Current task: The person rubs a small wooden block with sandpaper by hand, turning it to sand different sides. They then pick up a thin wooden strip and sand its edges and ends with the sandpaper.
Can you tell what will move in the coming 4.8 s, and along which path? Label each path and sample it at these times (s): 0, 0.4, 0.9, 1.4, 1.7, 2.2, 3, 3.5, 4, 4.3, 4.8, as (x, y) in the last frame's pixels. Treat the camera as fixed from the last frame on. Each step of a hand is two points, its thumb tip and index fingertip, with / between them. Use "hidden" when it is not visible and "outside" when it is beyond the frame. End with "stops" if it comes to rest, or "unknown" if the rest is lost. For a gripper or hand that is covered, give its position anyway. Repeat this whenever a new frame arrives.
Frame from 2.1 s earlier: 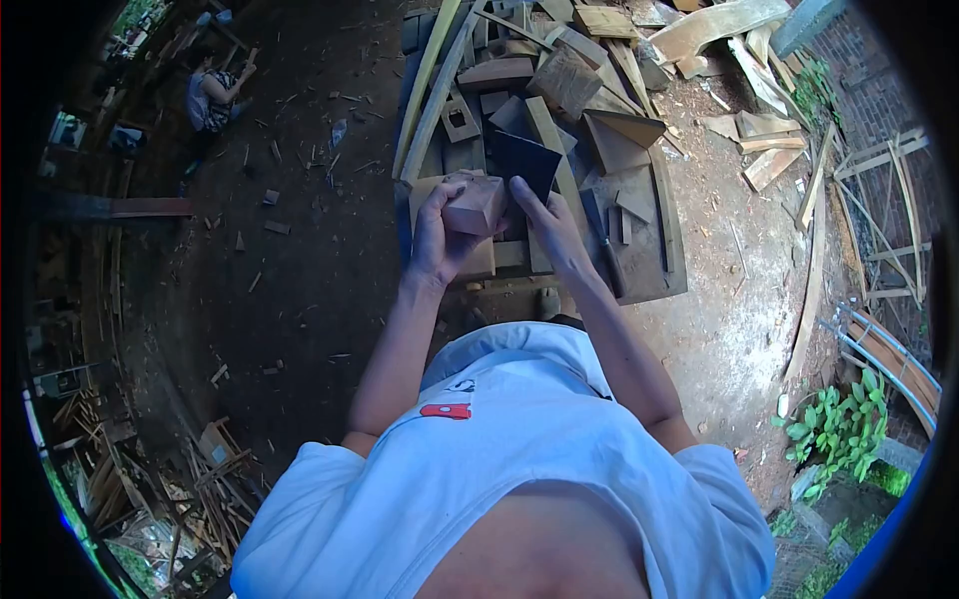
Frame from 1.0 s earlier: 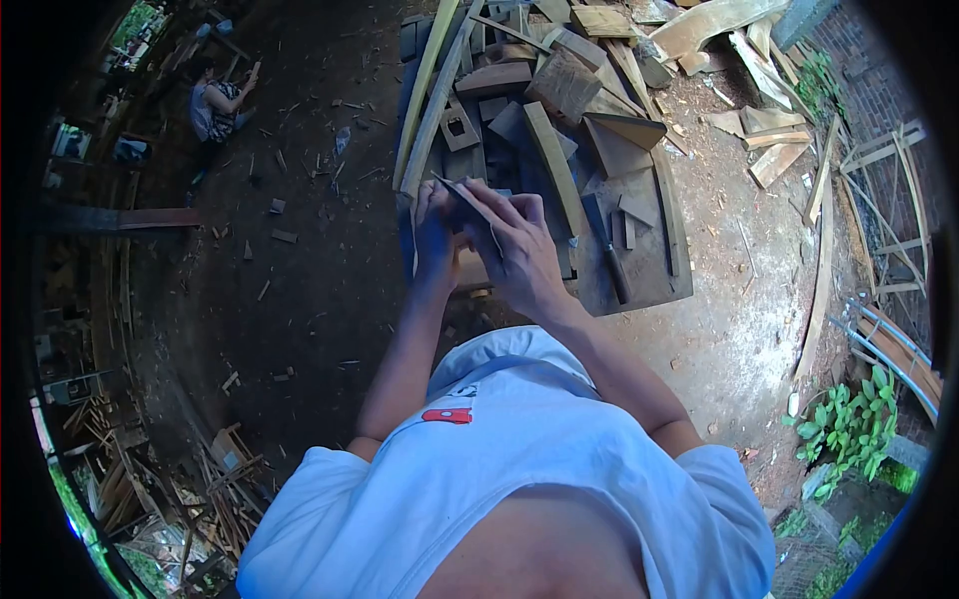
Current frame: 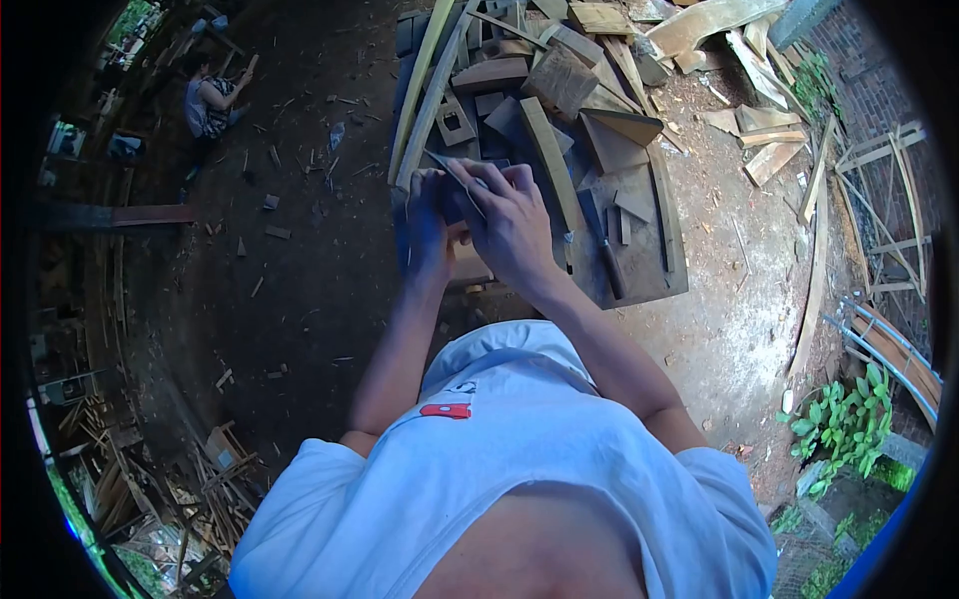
small reddish wooden block: (451, 202) (443, 198) (444, 179) (458, 199) (467, 199) (481, 204) (496, 194) (441, 184) (474, 189) (479, 199) (477, 187)
dark sandpaper sheet: (458, 183) (448, 178) (440, 216) (456, 166) (540, 148) (547, 175) (560, 171) (473, 205) (499, 147) (495, 146) (539, 135)
left hand: (425, 177)/(447, 183) (422, 174)/(438, 177) (417, 169)/(433, 165) (426, 177)/(455, 182) (430, 169)/(454, 172) (458, 188)/(467, 171) (497, 207)/(482, 151) (399, 167)/(435, 160) (425, 176)/(456, 169) (442, 182)/(469, 173) (434, 164)/(481, 165)
right hand: (467, 219)/(453, 171) (459, 202)/(446, 155) (461, 241)/(444, 197) (461, 187)/(456, 155) (531, 149)/(522, 159) (542, 176)/(530, 191) (552, 176)/(528, 185) (472, 233)/(466, 201) (491, 178)/(486, 159) (487, 179)/(483, 165) (533, 136)/(517, 151)

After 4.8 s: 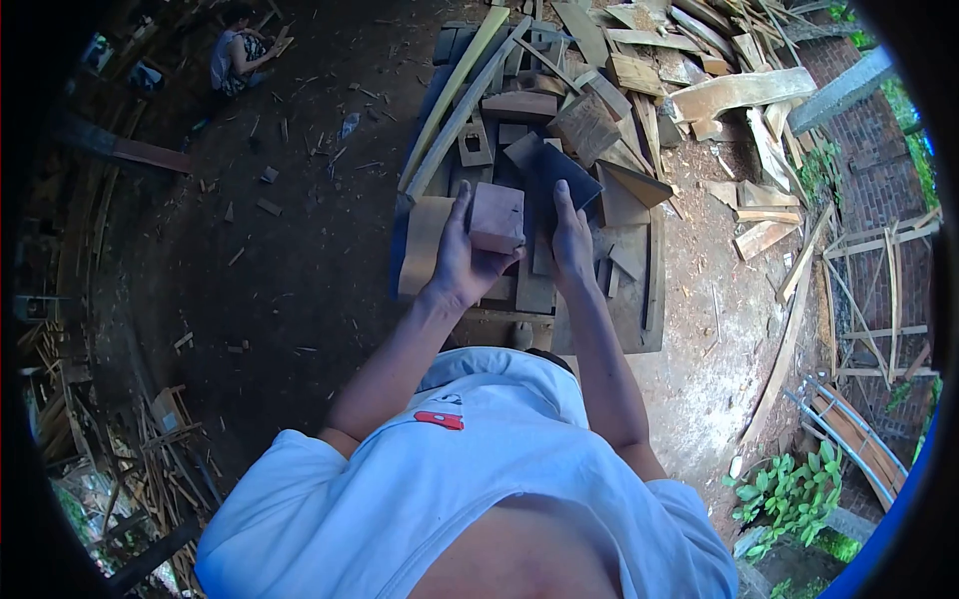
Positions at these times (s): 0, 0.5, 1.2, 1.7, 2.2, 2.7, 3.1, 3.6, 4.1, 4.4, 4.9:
small reddish wooden block: (496, 219) (467, 223) (471, 222) (465, 225) (478, 234) (473, 231) (477, 232) (476, 237) (467, 239) (469, 239) (459, 236)
dark sandpaper sheet: (565, 181) (503, 219) (508, 199) (495, 215) (523, 173) (562, 198) (531, 210) (529, 210) (513, 206) (513, 198) (491, 227)
left hand: (461, 186)/(505, 198) (450, 190)/(487, 195) (450, 194)/(487, 196) (448, 191)/(484, 196) (454, 210)/(497, 213) (447, 197)/(502, 215) (458, 201)/(482, 208) (457, 201)/(499, 217) (452, 205)/(500, 216) (443, 204)/(480, 212) (444, 202)/(480, 211)
right hand: (560, 182)/(538, 191) (493, 239)/(491, 219) (496, 227)/(492, 204) (490, 238)/(484, 224) (504, 198)/(505, 191) (564, 203)/(537, 207) (511, 227)/(499, 233) (518, 223)/(500, 240) (498, 235)/(497, 206) (494, 231)/(489, 205) (489, 247)/(488, 225)

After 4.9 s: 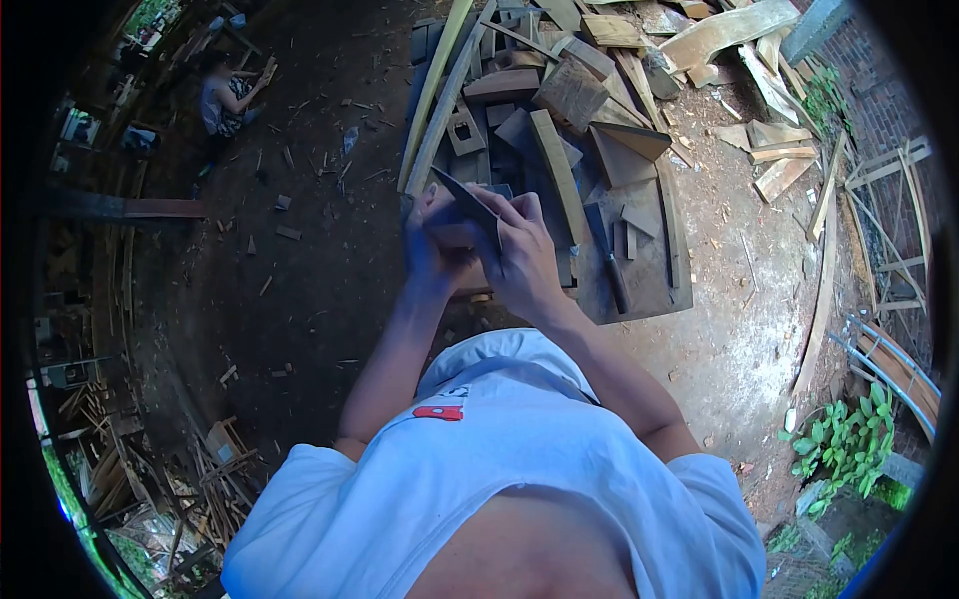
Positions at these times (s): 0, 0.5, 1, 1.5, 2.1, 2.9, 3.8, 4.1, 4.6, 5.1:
small reddish wooden block: (448, 223) (457, 218) (446, 220) (446, 226) (439, 224) (444, 212) (441, 199) (448, 211) (453, 202) (447, 207)
dark sandpaper sheet: (469, 207) (479, 175) (466, 193) (463, 217) (453, 214) (512, 163) (493, 169) (505, 173) (503, 189) (500, 194)
left hand: (426, 193)/(464, 195) (432, 192)/(470, 194) (427, 190)/(464, 191) (430, 190)/(468, 186) (422, 184)/(454, 181) (414, 186)/(463, 192) (444, 193)/(440, 174) (426, 191)/(438, 179) (431, 189)/(432, 163) (470, 204)/(430, 158)
right hand: (470, 227)/(467, 206) (477, 198)/(473, 176) (468, 215)/(461, 201) (461, 233)/(464, 226) (462, 224)/(460, 209) (501, 174)/(492, 188) (472, 194)/(469, 183) (487, 196)/(476, 199) (499, 202)/(479, 206) (495, 212)/(479, 214)

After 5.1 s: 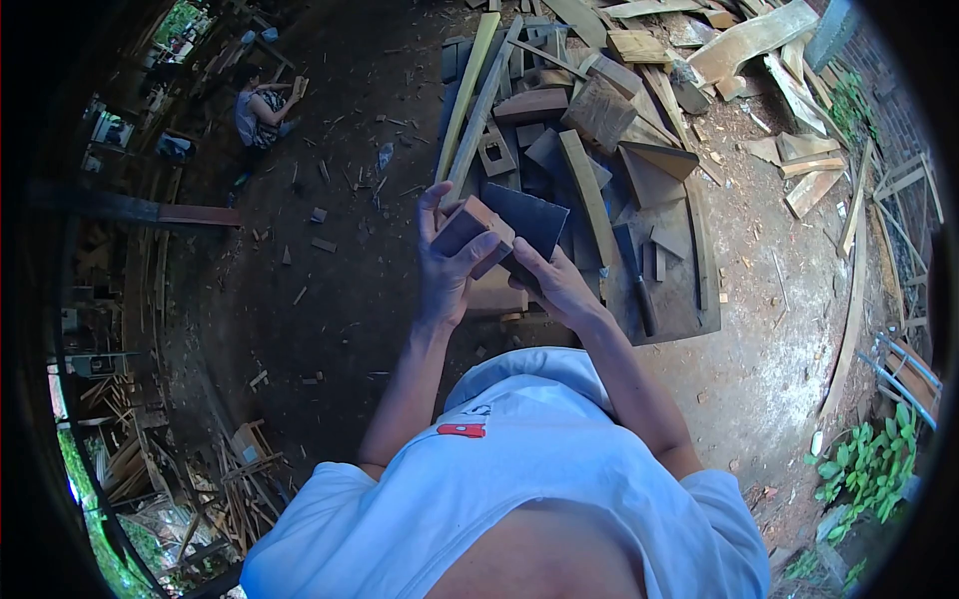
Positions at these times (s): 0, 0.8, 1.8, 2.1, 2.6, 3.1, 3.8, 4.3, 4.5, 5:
small reddish wooden block: (472, 235) (466, 231) (471, 213) (472, 208) (492, 213) (507, 206) (511, 202) (504, 204) (494, 192) (499, 196)
dark sandpaper sheet: (526, 220) (500, 204) (533, 204) (539, 204) (548, 195) (549, 209) (553, 198) stops
left hand: (493, 233)/(456, 186) (442, 200)/(439, 194) (492, 197)/(467, 184) (501, 195)/(476, 182) (519, 200)/(494, 185) (527, 193)/(503, 175) (537, 199)/(516, 180) (530, 194)/(509, 180) (523, 182)/(500, 170) (528, 193)/(505, 176)
right hand: (520, 238)/(506, 239) (489, 233)/(484, 214) (521, 210)/(508, 237) (524, 214)/(512, 235) (541, 197)/(521, 205) (547, 195)/(515, 201) (548, 200)/(518, 229) (558, 189)/(527, 208) (561, 190)/(526, 205) (551, 195)/(524, 203)

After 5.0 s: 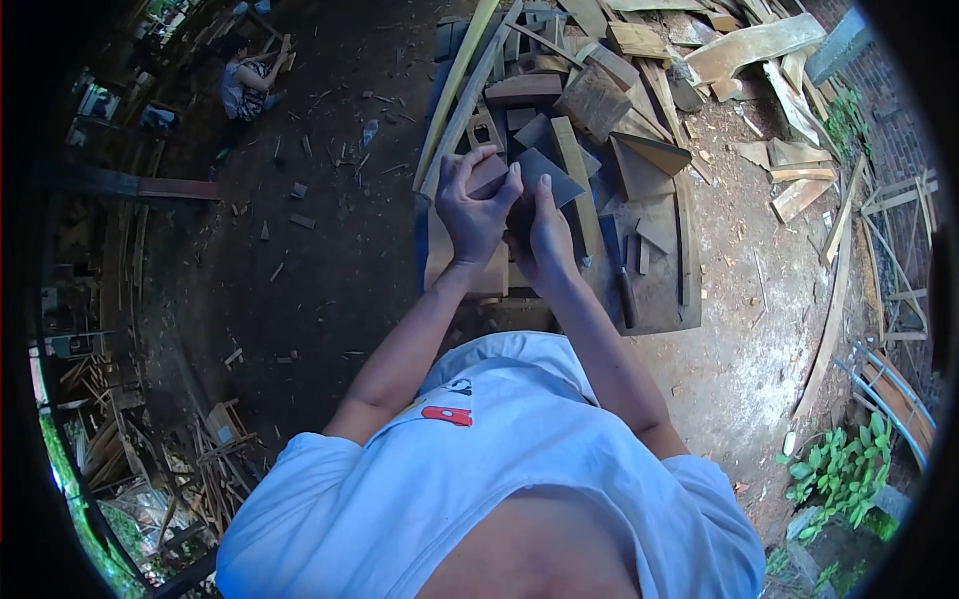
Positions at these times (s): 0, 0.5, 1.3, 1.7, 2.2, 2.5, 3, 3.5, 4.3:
small reddish wooden block: (489, 178) (501, 193) (486, 203) (486, 207) (485, 207) (490, 218) (483, 201) (478, 189) (484, 174)
dark sandpaper sheet: (547, 181) (545, 186) (539, 173) (534, 175) (553, 180) (564, 171) (527, 167) (533, 172) (537, 172)
left hand: (519, 177)/(496, 158) (529, 180)/(508, 166) (454, 164)/(477, 167) (455, 169)/(482, 170) (448, 178)/(485, 180) (463, 175)/(490, 182) (480, 175)/(473, 168) (474, 169)/(467, 164) (494, 153)/(479, 148)
right hand: (542, 180)/(513, 187) (555, 170)/(519, 179) (525, 189)/(508, 198) (506, 203)/(500, 211) (550, 188)/(528, 202) (554, 190)/(538, 191) (519, 187)/(504, 193) (520, 190)/(506, 200) (521, 189)/(516, 197)

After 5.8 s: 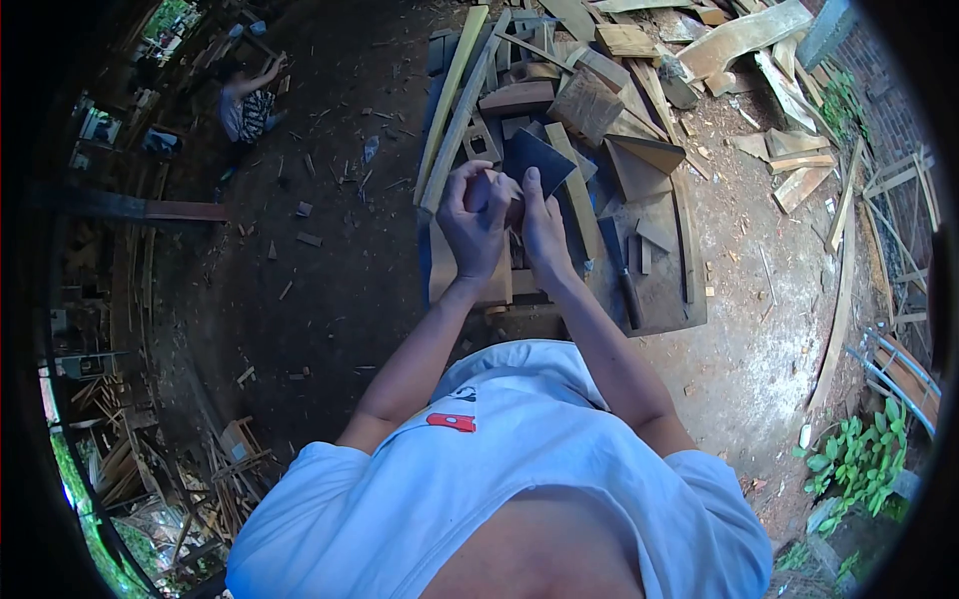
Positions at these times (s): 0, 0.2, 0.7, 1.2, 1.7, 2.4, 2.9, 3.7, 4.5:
small reddish wooden block: (494, 196) (476, 179) (485, 177) (481, 184) (491, 190) (478, 182) (489, 188) stops
left hand: (501, 178)/(487, 170) (480, 160)/(469, 157) (493, 159)/(480, 154) (482, 157)/(481, 158) (492, 172)/(482, 169) (489, 167)/(475, 161) (508, 175)/(490, 162) (494, 177)/(486, 172) (466, 161)/(475, 164)
right hand: (535, 170)/(507, 189) (531, 178)/(503, 208) (535, 172)/(507, 202) (522, 169)/(505, 202) (523, 175)/(503, 199) (531, 186)/(511, 209) (542, 174)/(505, 202) (513, 187)/(506, 196) (520, 163)/(509, 192)

